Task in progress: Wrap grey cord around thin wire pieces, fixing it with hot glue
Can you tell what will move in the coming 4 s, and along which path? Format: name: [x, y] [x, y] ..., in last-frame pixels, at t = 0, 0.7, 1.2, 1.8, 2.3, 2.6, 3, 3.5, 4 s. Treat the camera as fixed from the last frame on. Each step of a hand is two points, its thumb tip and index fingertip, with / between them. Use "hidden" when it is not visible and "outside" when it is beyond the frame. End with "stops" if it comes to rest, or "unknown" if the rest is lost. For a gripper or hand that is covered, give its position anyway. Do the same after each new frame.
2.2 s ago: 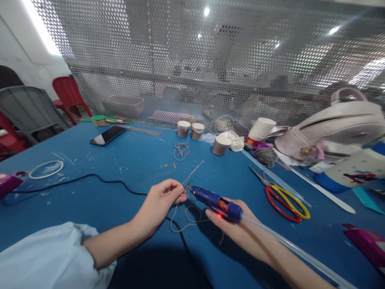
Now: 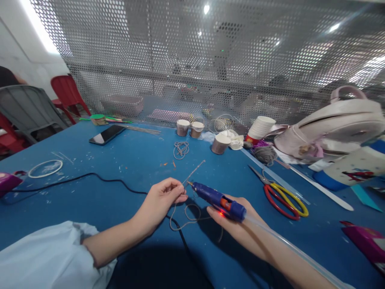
blue hot glue gun: [220, 201] [216, 206] [217, 206] [218, 205] [219, 203] [220, 202] [221, 199] [216, 180] [216, 181]
thin wire wrapped with grey cord: [188, 178] [188, 178] [187, 178] [187, 178] [188, 178] [188, 178] [188, 177] [184, 174] [181, 172]
left hand: [187, 185]/[186, 191] [187, 185]/[186, 191] [186, 186]/[185, 190] [186, 186]/[185, 191] [186, 186]/[185, 191] [187, 186]/[185, 191] [187, 185]/[184, 190] [183, 181]/[181, 186] [181, 181]/[177, 183]
right hand: [210, 206]/[223, 218] [209, 210]/[219, 222] [209, 210]/[221, 222] [209, 209]/[221, 221] [209, 208]/[222, 220] [209, 208]/[222, 220] [212, 207]/[225, 219] [211, 183]/[211, 183] [226, 192]/[226, 189]

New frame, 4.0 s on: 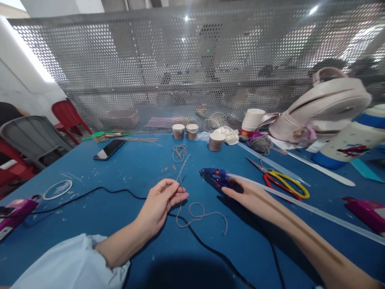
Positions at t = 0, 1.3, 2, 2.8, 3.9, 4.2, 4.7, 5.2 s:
thin wire wrapped with grey cord: [179, 174] [184, 175] [184, 175] [185, 178] [186, 180] [186, 181] [186, 181] [183, 177]
left hand: [180, 182]/[177, 185] [184, 186]/[179, 189] [183, 185]/[177, 193] [186, 191]/[184, 193] [186, 191]/[185, 196] [187, 192]/[184, 196] [186, 192]/[182, 197] [185, 192]/[183, 193]
right hand: [225, 186]/[226, 184] [189, 197]/[188, 199] [190, 197]/[189, 200] [190, 198]/[190, 202] [191, 199]/[189, 202] [190, 198]/[189, 201] [190, 198]/[190, 201] [189, 202]/[191, 207]

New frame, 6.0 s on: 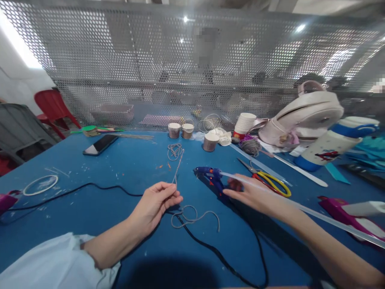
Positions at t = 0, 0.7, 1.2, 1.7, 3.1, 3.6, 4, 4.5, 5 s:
blue hot glue gun: [210, 177] [210, 185] [212, 185] [211, 188] [212, 188] [212, 192] [212, 193] [213, 191] [215, 182]
thin wire wrapped with grey cord: [176, 173] [180, 178] [182, 179] [183, 179] [184, 180] [184, 181] [184, 181] [184, 181] [181, 179]
left hand: [176, 187]/[174, 188] [181, 187]/[177, 191] [182, 188]/[179, 192] stops
right hand: [226, 191]/[230, 190] [205, 192]/[205, 201] [206, 192]/[212, 205] [206, 195]/[210, 203] [207, 195]/[217, 203] [208, 200]/[215, 206] [207, 200]/[216, 207] [207, 199]/[216, 206] [211, 187]/[218, 204]

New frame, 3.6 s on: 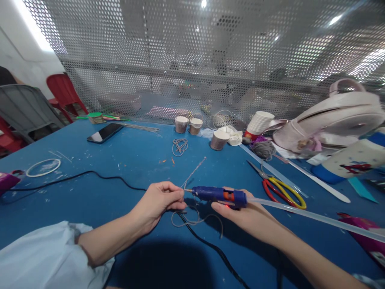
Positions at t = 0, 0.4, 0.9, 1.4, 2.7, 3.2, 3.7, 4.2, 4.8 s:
blue hot glue gun: [220, 196] [220, 197] [221, 195] [224, 184] [217, 180] stops
thin wire wrapped with grey cord: [188, 179] [189, 180] [188, 180] [186, 177] [184, 174] stops
left hand: [189, 191]/[182, 194] [189, 193]/[181, 194] [189, 192]/[182, 195] [188, 190]/[181, 192] [186, 188]/[180, 189] [181, 183]/[178, 186] [180, 183]/[180, 187] [183, 187]/[178, 191] [184, 188]/[176, 193]
right hand: [213, 203]/[221, 210] [212, 203]/[221, 211] [213, 202]/[221, 211] [218, 189]/[224, 208] [179, 194]/[177, 194] [186, 191]/[186, 196] [187, 192]/[187, 195] [186, 192]/[187, 197] [185, 194]/[186, 198]

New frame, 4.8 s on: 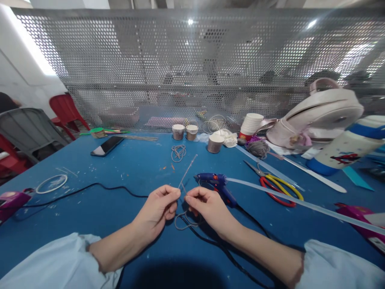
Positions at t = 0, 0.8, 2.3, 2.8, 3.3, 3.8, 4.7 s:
blue hot glue gun: [213, 181] [213, 181] [208, 174] [209, 187] [207, 195] stops
right hand: [185, 197]/[186, 201] [182, 202]/[185, 207] [214, 184]/[217, 183] [211, 192]/[212, 192] [206, 200]/[211, 205] [206, 199]/[214, 204] [207, 201]/[216, 206]

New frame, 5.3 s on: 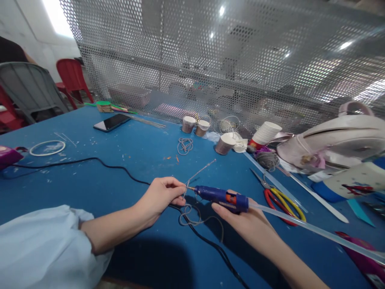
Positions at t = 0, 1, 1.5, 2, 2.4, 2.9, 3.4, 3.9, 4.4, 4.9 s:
blue hot glue gun: [222, 197] [223, 195] [221, 199] [219, 200] [220, 201] [221, 179] [223, 179] stops
thin wire wrapped with grey cord: [192, 178] [192, 178] [191, 178] [191, 178] [191, 179] [190, 173] stops
left hand: [189, 188]/[186, 189] [190, 188]/[187, 190] [189, 188]/[186, 189] [188, 188]/[186, 188] [188, 188]/[186, 189] [187, 185]/[184, 184] [187, 182]/[183, 182] [192, 184]/[185, 184] [189, 181]/[184, 183] [186, 181]/[185, 184]
right hand: [214, 203]/[221, 211] [214, 199]/[225, 209] [214, 204]/[215, 212] [213, 205]/[213, 212] [214, 206]/[211, 210] [218, 181]/[215, 178] [230, 194]/[234, 195] [185, 196]/[184, 195] [187, 193]/[187, 198] [189, 193]/[189, 198]

